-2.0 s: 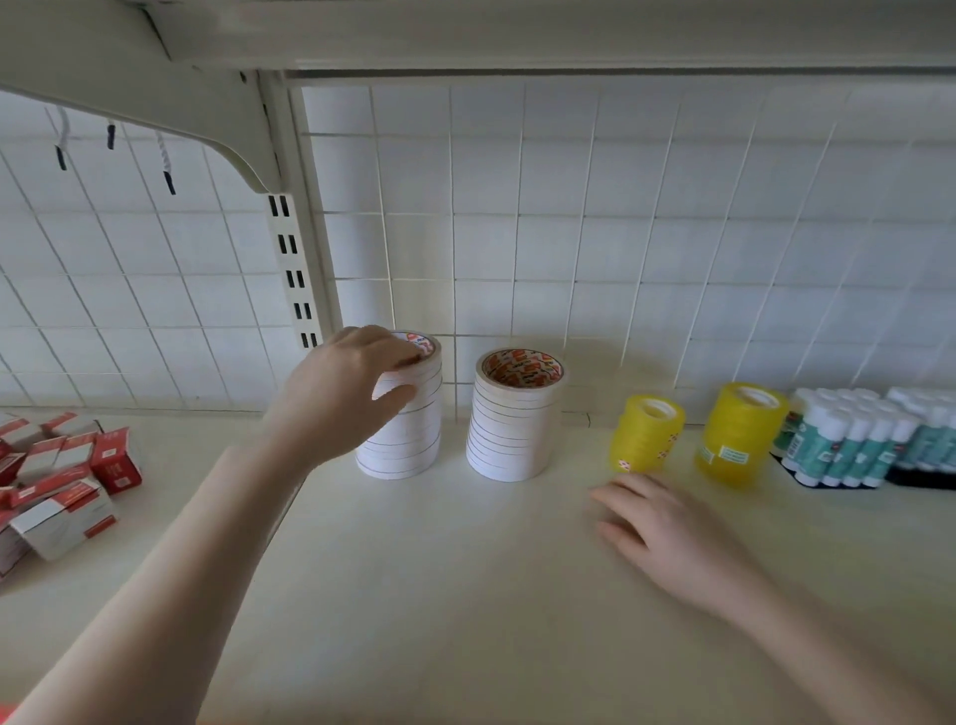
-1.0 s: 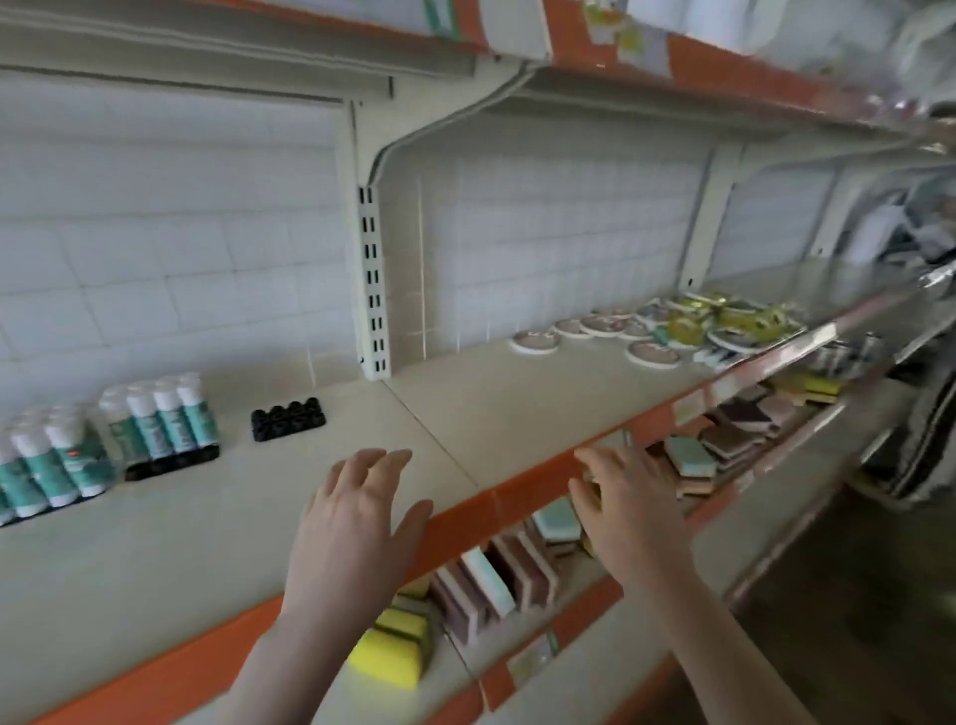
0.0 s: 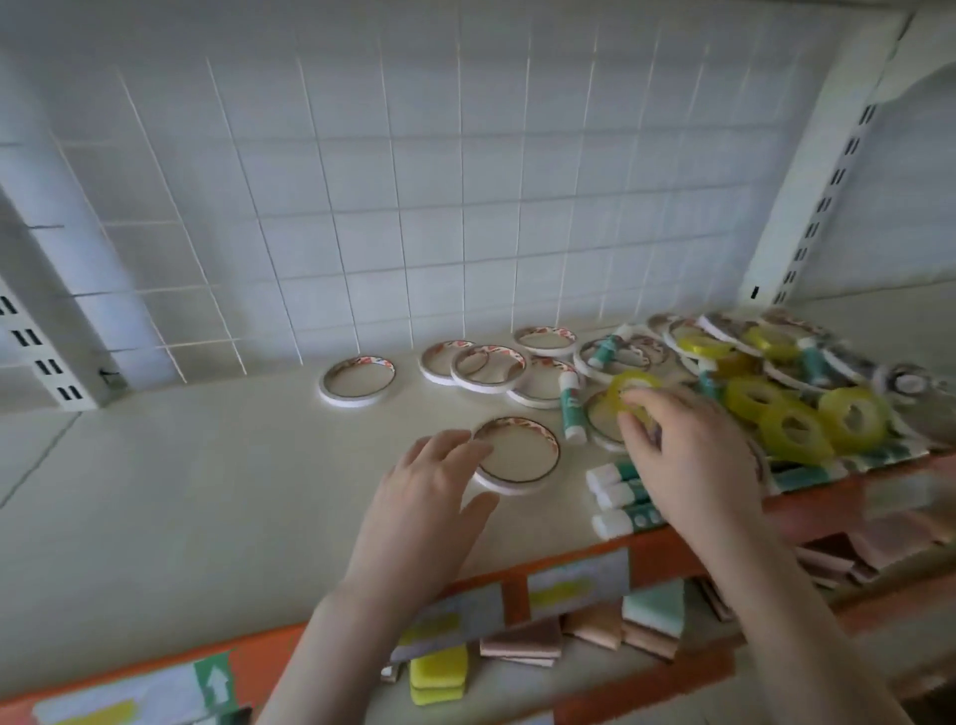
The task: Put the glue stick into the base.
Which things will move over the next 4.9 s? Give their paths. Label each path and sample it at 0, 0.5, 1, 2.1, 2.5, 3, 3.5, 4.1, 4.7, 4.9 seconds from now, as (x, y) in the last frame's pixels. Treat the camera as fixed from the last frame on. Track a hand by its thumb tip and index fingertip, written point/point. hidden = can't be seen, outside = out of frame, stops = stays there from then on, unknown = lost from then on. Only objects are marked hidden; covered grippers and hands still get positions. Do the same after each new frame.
white tape roll: (514, 454) (513, 450) (430, 440) outside outside outside outside outside outside outside
green and white glue stick: (572, 408) (569, 410) (553, 397) outside outside outside outside outside stops
left hand: (489, 493)/(490, 442) (512, 482)/(507, 488) (448, 463)/(439, 471) outside outside outside outside outside outside outside
right hand: (628, 419)/(630, 405) (563, 361)/(568, 366) (546, 365)/(535, 354) outside outside outside outside outside outside outside

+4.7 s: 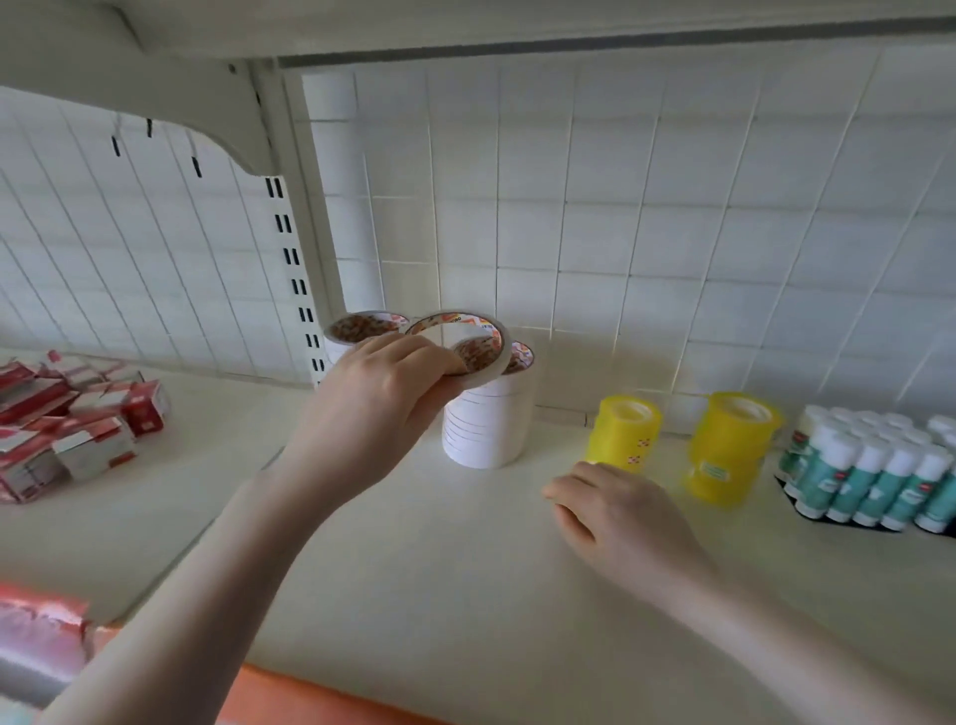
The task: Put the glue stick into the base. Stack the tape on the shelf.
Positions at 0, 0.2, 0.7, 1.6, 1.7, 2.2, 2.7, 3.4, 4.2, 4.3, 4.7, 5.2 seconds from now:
white tape roll: (456, 348) (455, 327) (492, 351) (496, 352) (496, 352) (498, 351) (489, 351) stops
left hand: (459, 374)/(452, 377) (453, 343)/(449, 351) (490, 362)/(484, 369) (504, 368)/(502, 372) (503, 369)/(503, 373) (496, 374)/(498, 369) (477, 485)/(484, 442) outside outside outside outside outside
right hand: (564, 502)/(561, 512) (565, 499)/(565, 514) (568, 501)/(565, 516) (566, 498)/(563, 509) (566, 498)/(563, 509) (567, 498)/(566, 511) (682, 557)/(686, 545) outside outside outside outside outside

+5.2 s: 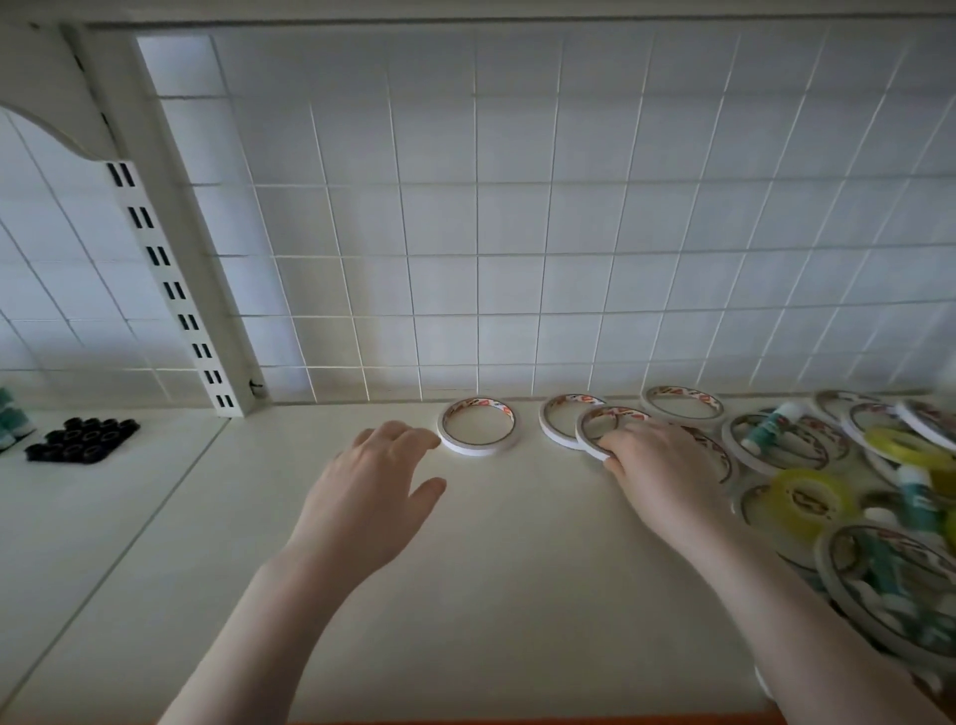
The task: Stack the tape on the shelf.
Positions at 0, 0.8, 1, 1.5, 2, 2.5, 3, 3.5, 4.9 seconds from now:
white tape roll: (478, 425) (484, 427) (467, 432) (263, 454) outside outside outside outside outside
white tape roll: (615, 433) (649, 412) (639, 408) (532, 405) (79, 514) outside outside outside outside
left hand: (445, 462)/(442, 420) (493, 440)/(479, 448) (479, 446)/(470, 453) (276, 505)/(283, 505) outside outside outside outside outside
right hand: (617, 452)/(606, 451) (656, 469)/(652, 464) (647, 462)/(641, 452) (543, 457)/(537, 456) (62, 595)/(18, 585) outside outside outside outside

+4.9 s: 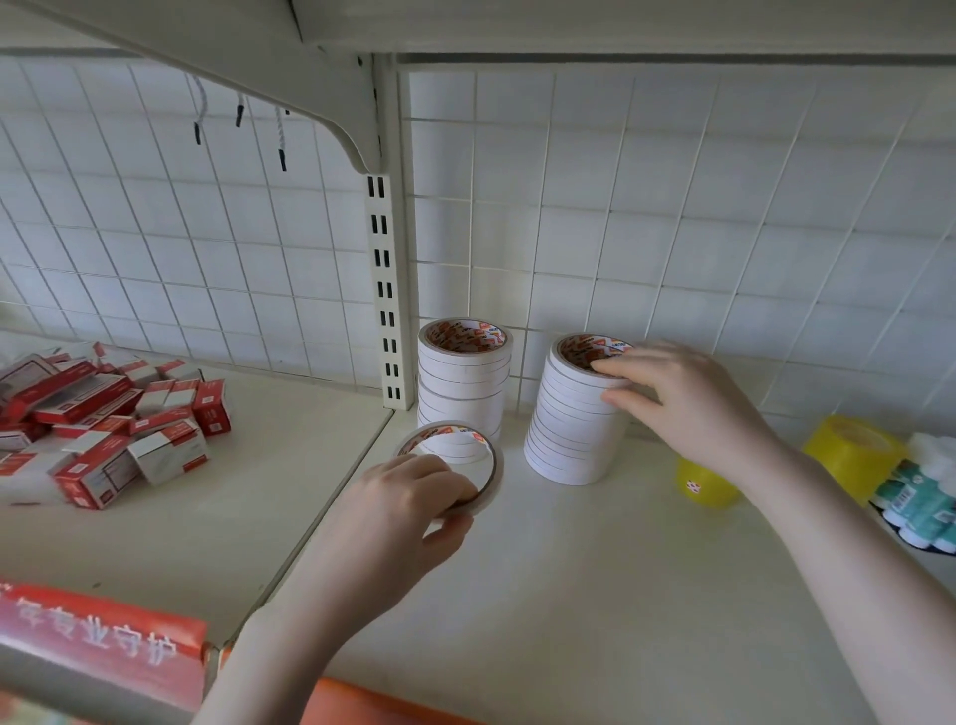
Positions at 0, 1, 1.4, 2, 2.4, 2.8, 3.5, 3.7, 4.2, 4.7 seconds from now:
white tape roll: (448, 468) (468, 332) stops
left hand: (460, 512)/(462, 522) (485, 353)/(484, 354) (490, 352)/(489, 352) (496, 354)/(497, 349) (487, 357)/(494, 349) (494, 485)/(487, 439) outside outside unknown
right hand: (611, 389)/(595, 366) (644, 516)/(654, 510) (645, 529)/(658, 530) (634, 484)/(629, 484) (641, 483)/(636, 482) (734, 509)/(741, 504) outside unknown

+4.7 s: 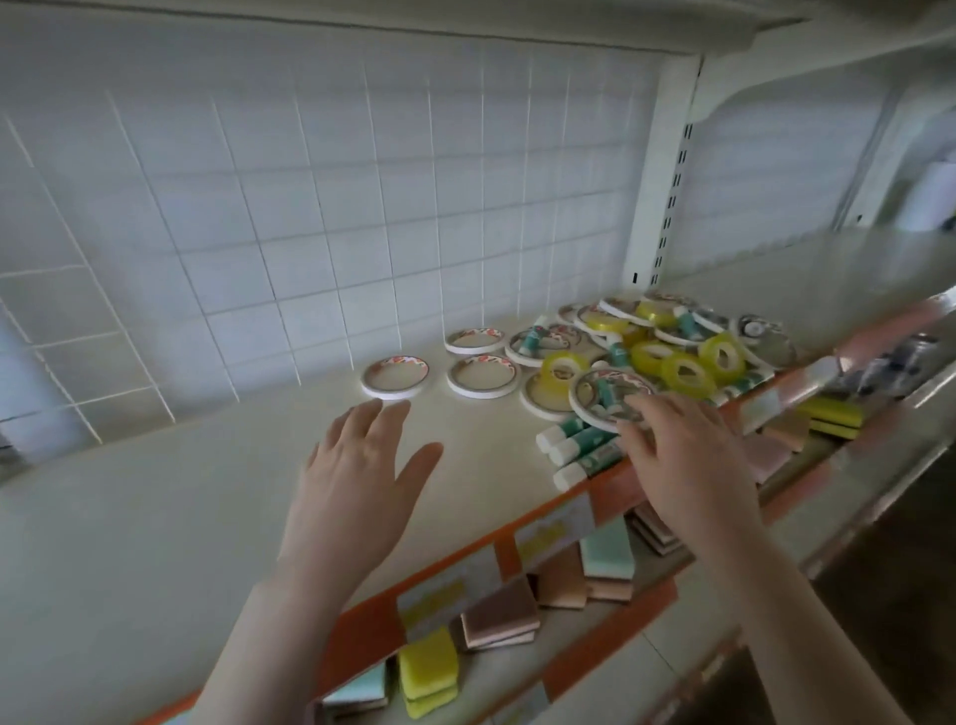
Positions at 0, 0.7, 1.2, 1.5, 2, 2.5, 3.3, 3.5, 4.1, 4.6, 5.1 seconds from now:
white tape roll: (614, 399) (612, 372) (648, 347) (646, 344) (573, 350) (255, 493) outside outside outside outside outside
green and white glue stick: (563, 432) (563, 432) (563, 432) (562, 435) (473, 417) outside outside outside outside outside outside
left hand: (445, 443)/(405, 404) (515, 417)/(478, 395) (558, 427)/(550, 417) (553, 426)/(540, 427) (454, 407)/(469, 388) outside outside outside outside outside outside
right hand: (628, 427)/(633, 412) (628, 401)/(627, 403) (654, 376)/(654, 368) (650, 377)/(652, 367) (586, 383)/(582, 377) (260, 538)/(263, 537) outside outside outside outside outside

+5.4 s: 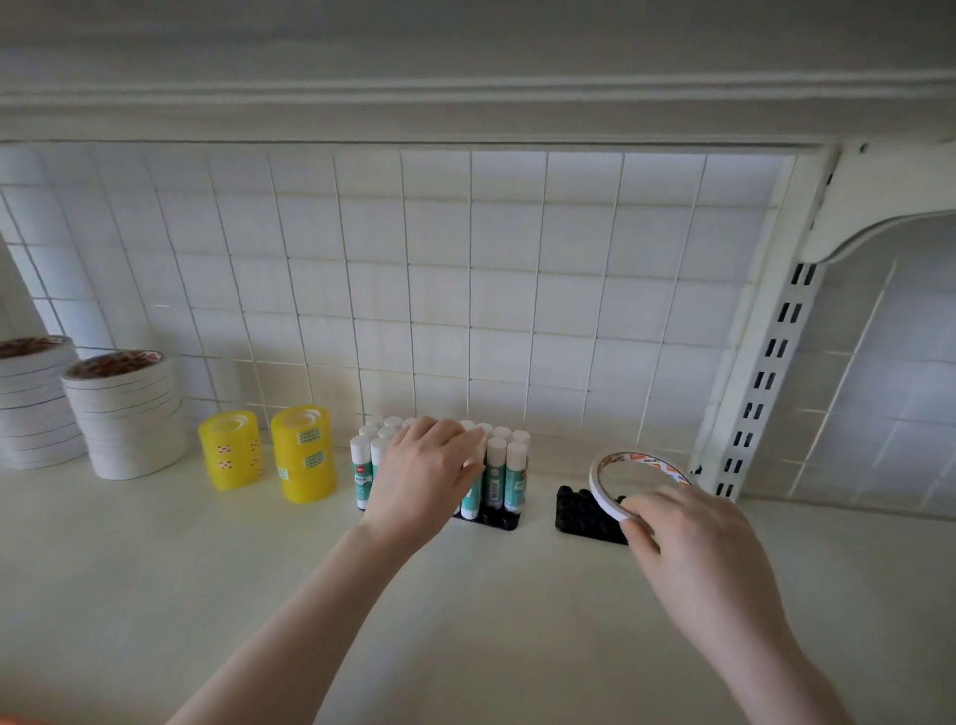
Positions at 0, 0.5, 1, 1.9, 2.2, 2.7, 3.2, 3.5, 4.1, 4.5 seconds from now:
white tape roll: (641, 487) (449, 411) (144, 352) (101, 360) (103, 360) (105, 359) (109, 359) (109, 359) hidden hidden
left hand: (472, 461)/(475, 448) (218, 450)/(225, 441) outside outside/(8, 481) outside/(10, 484) outside/(10, 488) (5, 505)/(34, 484) (84, 519)/(111, 490) outside/(756, 675) outside
right hand: (636, 542)/(642, 543) (446, 449)/(444, 467) (114, 371)/(128, 380) (85, 374)/(85, 376) (88, 376)/(88, 375) (89, 380)/(83, 374) (168, 369)/(198, 362) (341, 513)/(346, 497) outside outside

